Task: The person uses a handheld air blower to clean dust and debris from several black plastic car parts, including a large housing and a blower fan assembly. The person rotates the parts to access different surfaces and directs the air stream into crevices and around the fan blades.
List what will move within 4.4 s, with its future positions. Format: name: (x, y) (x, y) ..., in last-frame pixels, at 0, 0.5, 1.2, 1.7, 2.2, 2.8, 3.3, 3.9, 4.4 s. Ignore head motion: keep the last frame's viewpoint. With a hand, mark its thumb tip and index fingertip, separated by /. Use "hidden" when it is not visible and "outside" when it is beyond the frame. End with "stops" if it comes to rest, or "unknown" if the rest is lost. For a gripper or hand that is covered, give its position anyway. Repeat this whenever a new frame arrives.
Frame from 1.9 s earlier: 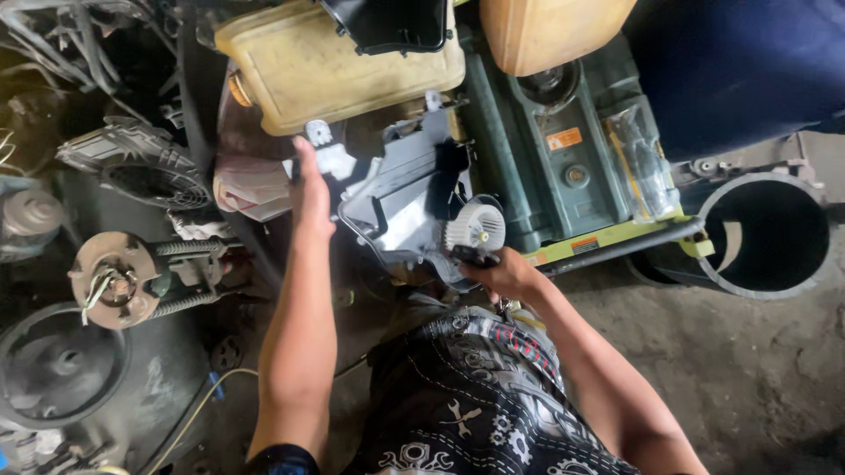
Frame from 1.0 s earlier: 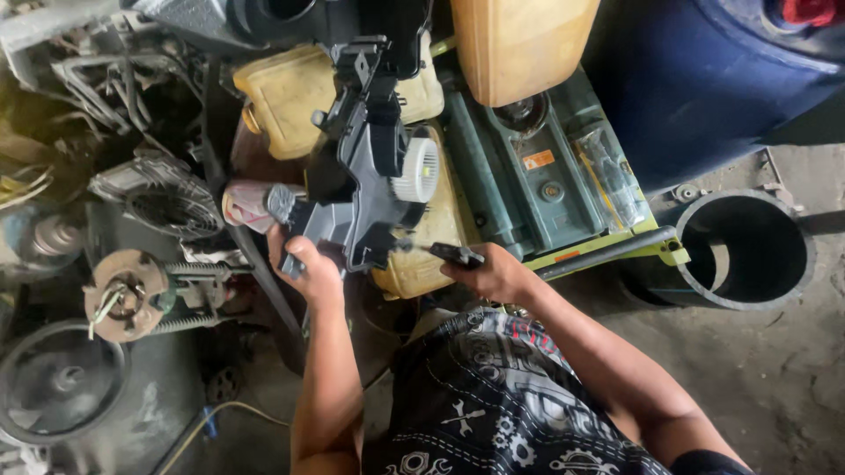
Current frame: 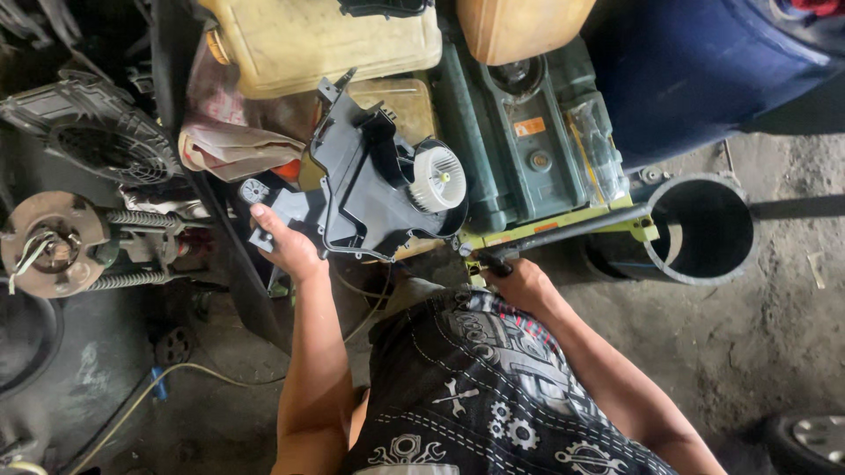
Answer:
black plastic blower housing with white fan wheel: (370, 187) (379, 191) (389, 186) (387, 193) (373, 206) (366, 215) stops
black handheld air blow gun: (492, 261) (494, 247) (454, 234) (428, 204) (452, 200) (443, 197) (451, 179) (472, 200) (478, 223)
left hand: (254, 210)/(267, 202) (261, 222)/(273, 210) (291, 221)/(303, 213) (289, 223)/(301, 219) (262, 235)/(269, 231) (249, 245)/(261, 238) (242, 251)/(249, 246) stops
right hand: (484, 275)/(498, 275) (484, 259)/(495, 273) (442, 240)/(454, 245) (421, 210)/(438, 225) (444, 209)/(462, 224) (434, 203)/(451, 219) (441, 187)/(462, 206) (464, 208)/(483, 226) (470, 233)/(490, 248)

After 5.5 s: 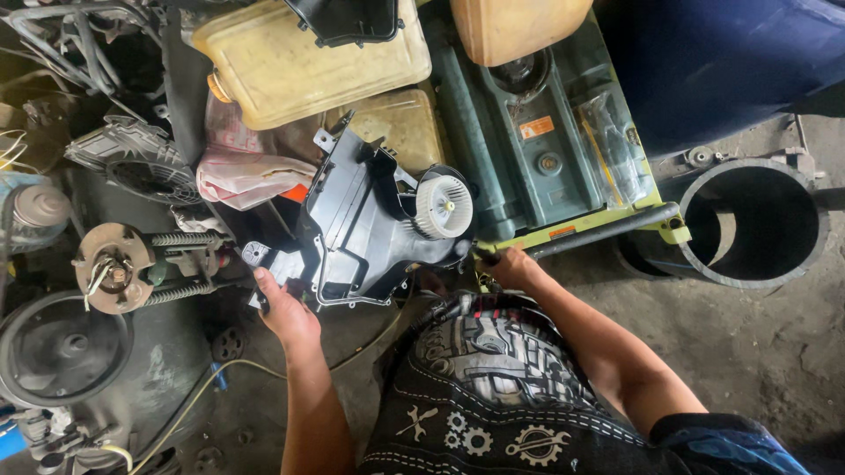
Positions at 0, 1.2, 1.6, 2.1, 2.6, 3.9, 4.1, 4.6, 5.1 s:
black plastic blower housing with white fan wheel: (374, 227) (372, 226) (372, 221) (372, 221) (380, 223) (386, 222) (387, 222) (381, 221) (385, 211)
black handheld air blow gun: (486, 256) (500, 237) (515, 228) (501, 228) (494, 186) (495, 260) (481, 266) (427, 258) (379, 268)
left hand: (258, 274)/(269, 264) (256, 271)/(268, 265) (247, 254)/(272, 254) (241, 249)/(271, 251) (256, 259)/(282, 261) (261, 260)/(287, 256) (262, 260)/(290, 254) (268, 255)/(295, 269) (287, 250)/(298, 252)
right hand: (475, 265)/(491, 266) (493, 248)/(508, 259) (504, 241)/(514, 250) (491, 235)/(502, 244) (478, 193)/(497, 214) (486, 275)/(501, 277) (472, 278)/(485, 275) (423, 272)/(443, 274) (378, 285)/(382, 282)

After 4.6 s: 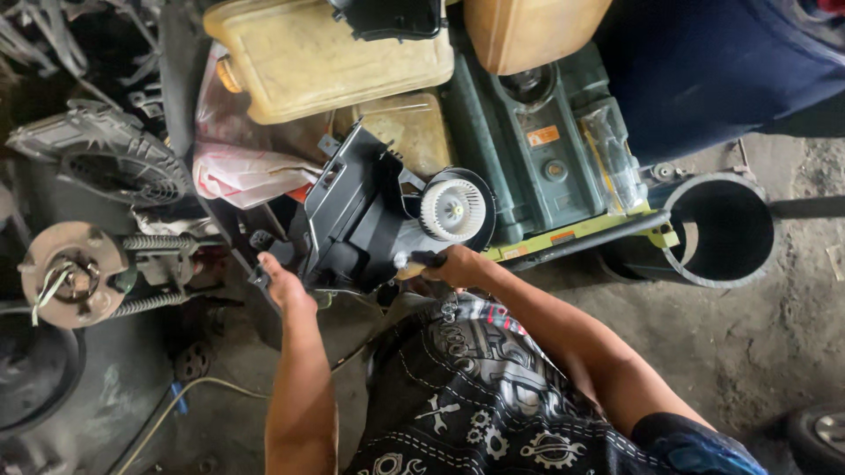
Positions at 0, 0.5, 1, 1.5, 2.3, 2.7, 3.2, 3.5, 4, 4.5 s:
black plastic blower housing with white fan wheel: (376, 222) (382, 212) (381, 214) (383, 212) (365, 215) (361, 222) (367, 210) (403, 221) (412, 234) (409, 240)
black handheld air blow gun: (426, 259) (382, 267) (379, 278) (401, 263) (509, 254) (508, 266) (551, 261) (575, 256) (552, 256) (533, 236)
left hand: (260, 252)/(284, 268) (281, 247)/(290, 251) (293, 249)/(294, 254) (307, 254)/(299, 262) (418, 267)/(402, 243) (454, 241)/(463, 224) (459, 225)/(473, 191) (490, 213)/(477, 169) (513, 232)/(497, 189) (502, 237)/(479, 192)
right hand: (424, 272)/(441, 276) (381, 283)/(384, 282) (380, 288)/(387, 288) (391, 272)/(408, 269) (500, 263)/(505, 270) (500, 275)/(508, 272) (536, 273)/(540, 271) (557, 266)/(568, 258) (538, 266)/(561, 269) (523, 254)/(545, 255)

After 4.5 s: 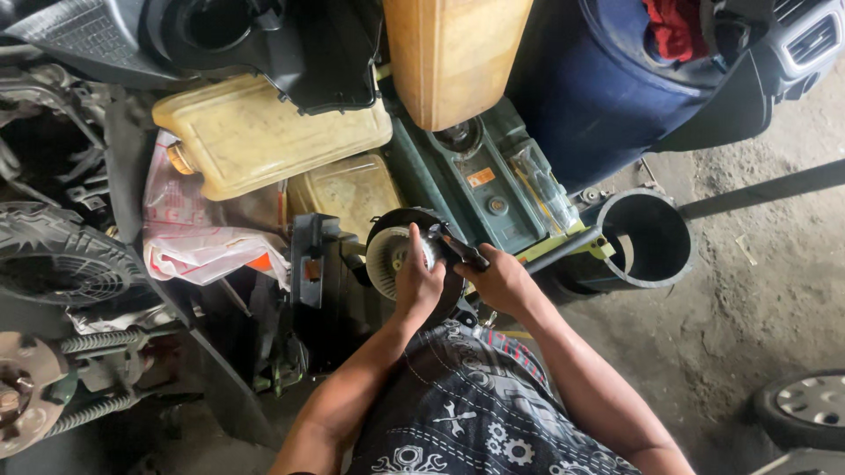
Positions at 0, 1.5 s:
black plastic blower housing with white fan wheel: (354, 280) (309, 264)
black handheld air blow gun: (463, 251) (496, 287)
left hand: (441, 260)/(411, 223) (302, 279)/(296, 245)
right hand: (458, 269)/(479, 267) (479, 315)/(477, 291)

